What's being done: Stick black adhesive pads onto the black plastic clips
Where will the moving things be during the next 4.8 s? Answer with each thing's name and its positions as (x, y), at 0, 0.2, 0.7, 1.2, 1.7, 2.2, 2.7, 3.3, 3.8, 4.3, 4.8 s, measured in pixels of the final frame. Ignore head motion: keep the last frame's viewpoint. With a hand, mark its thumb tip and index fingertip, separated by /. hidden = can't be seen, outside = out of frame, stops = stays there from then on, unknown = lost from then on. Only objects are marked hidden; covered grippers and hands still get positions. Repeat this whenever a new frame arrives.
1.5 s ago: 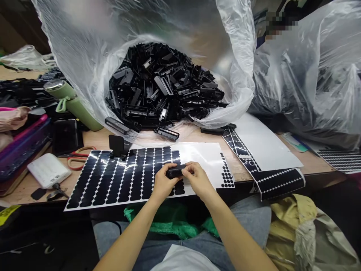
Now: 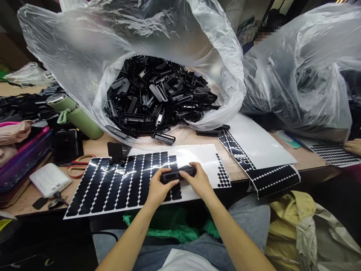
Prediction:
black plastic clip: (178, 175) (183, 198) hidden hidden hidden hidden hidden hidden hidden hidden hidden
black plastic clip: (164, 138) (164, 138) (164, 138) (164, 138) (162, 144) (171, 180) (172, 179) (169, 177) stops
left hand: (177, 181)/(171, 171) (180, 212)/(179, 192) (155, 143)/(158, 138) (155, 141)/(159, 136) (156, 144)/(159, 145) (167, 172)/(172, 174) (167, 172)/(171, 174) (173, 180)/(170, 172) stops
right hand: (183, 172)/(189, 164) (190, 196)/(192, 183) (215, 184)/(214, 183) (218, 154)/(217, 154) (219, 150)/(218, 153) (183, 172)/(183, 177) (178, 163)/(179, 160) (173, 159)/(173, 158) (175, 176)/(176, 179) stops

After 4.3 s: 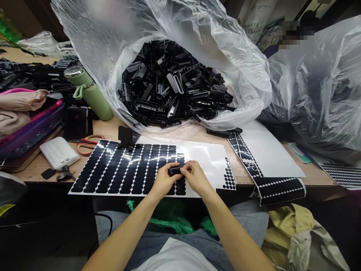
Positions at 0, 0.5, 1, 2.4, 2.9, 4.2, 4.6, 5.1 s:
black plastic clip: (178, 170) (177, 170) (189, 185) hidden hidden hidden hidden hidden
black plastic clip: hidden hidden hidden (173, 115) (180, 166) (178, 171) (177, 171) (182, 172)
left hand: (183, 175)/(180, 164) (182, 174)/(180, 165) (187, 192)/(187, 180) (173, 124)/(173, 123) (183, 171)/(179, 162) (183, 176)/(180, 166) stops
right hand: (183, 168)/(183, 172) (183, 168)/(183, 172) (205, 171)/(211, 169) (229, 160)/(230, 155) (229, 159)/(231, 160) (183, 156)/(185, 156) (183, 155)/(183, 157) (198, 168)/(199, 171)

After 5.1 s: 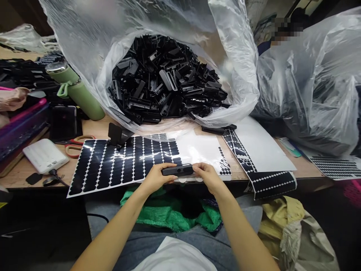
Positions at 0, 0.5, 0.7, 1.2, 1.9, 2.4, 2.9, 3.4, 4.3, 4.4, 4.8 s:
black plastic clip: hidden hidden hidden (153, 116) (148, 114) (165, 119) (175, 148) (178, 152) (175, 154) stops
small black adhesive pad: hidden hidden hidden hidden hidden hidden hidden (230, 163) (210, 179) (210, 179) (207, 180)
left hand: (178, 176)/(177, 165) (179, 177)/(178, 166) (179, 177)/(178, 166) (179, 178)/(177, 166) (146, 117)/(150, 118) (165, 122)/(164, 123) (176, 148)/(171, 155) (195, 155)/(194, 154) (209, 175)/(206, 179) (208, 175)/(206, 179) (203, 179)/(205, 182)
right hand: (193, 166)/(194, 170) (192, 166)/(194, 171) (192, 166)/(193, 170) (193, 166)/(197, 167) (198, 154)/(198, 156) (233, 163)/(231, 163) (235, 164)/(234, 163) (230, 165)/(232, 166) (213, 176)/(211, 181) (212, 178)/(210, 183) (209, 180)/(211, 185)

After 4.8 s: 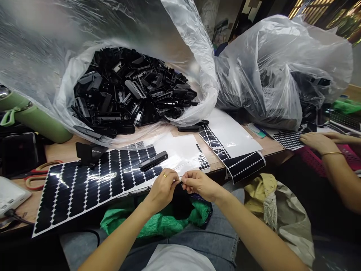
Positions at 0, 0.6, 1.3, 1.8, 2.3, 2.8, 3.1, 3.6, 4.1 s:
small black adhesive pad: (180, 180) (174, 183) (185, 175) (165, 180) (162, 182) (159, 181) (155, 180) (149, 176) hidden
left hand: (177, 180)/(179, 182) (169, 185)/(172, 188) (157, 179)/(154, 174) (162, 178)/(164, 182) (158, 181)/(161, 183) (154, 182)/(156, 183) (151, 181)/(154, 182) (147, 179)/(149, 182) (139, 166)/(135, 159)
right hand: (181, 179)/(184, 183) (174, 181)/(177, 187) (184, 173)/(185, 177) (166, 178)/(169, 182) (163, 180)/(165, 185) (159, 180)/(163, 181) (157, 179)/(159, 183) (152, 177)/(154, 179) (158, 154)/(158, 156)

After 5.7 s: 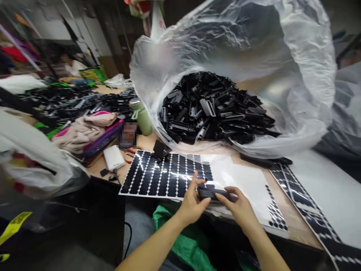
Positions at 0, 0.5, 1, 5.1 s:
black plastic clip: (213, 193) (188, 176) (184, 175) hidden
left hand: (209, 199)/(195, 171) (186, 184)/(181, 163) (182, 182)/(179, 166) unknown
right hand: (218, 192)/(223, 189) (205, 177)/(210, 179) (204, 179)/(212, 181) unknown

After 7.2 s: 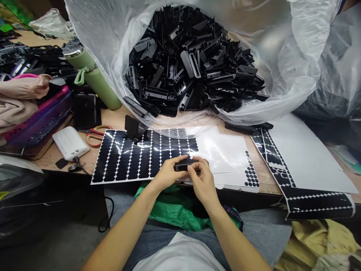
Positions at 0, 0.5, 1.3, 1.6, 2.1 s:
black plastic clip: (186, 165) (187, 164) (202, 187) (206, 203) hidden
left hand: (190, 172)/(189, 156) (190, 171)/(188, 155) (200, 193)/(200, 167) (205, 210)/(206, 182) (207, 190)/(204, 173)
right hand: (191, 166)/(190, 170) (192, 166)/(190, 170) (215, 175)/(212, 175) (217, 191)/(217, 195) (239, 196)/(236, 200)

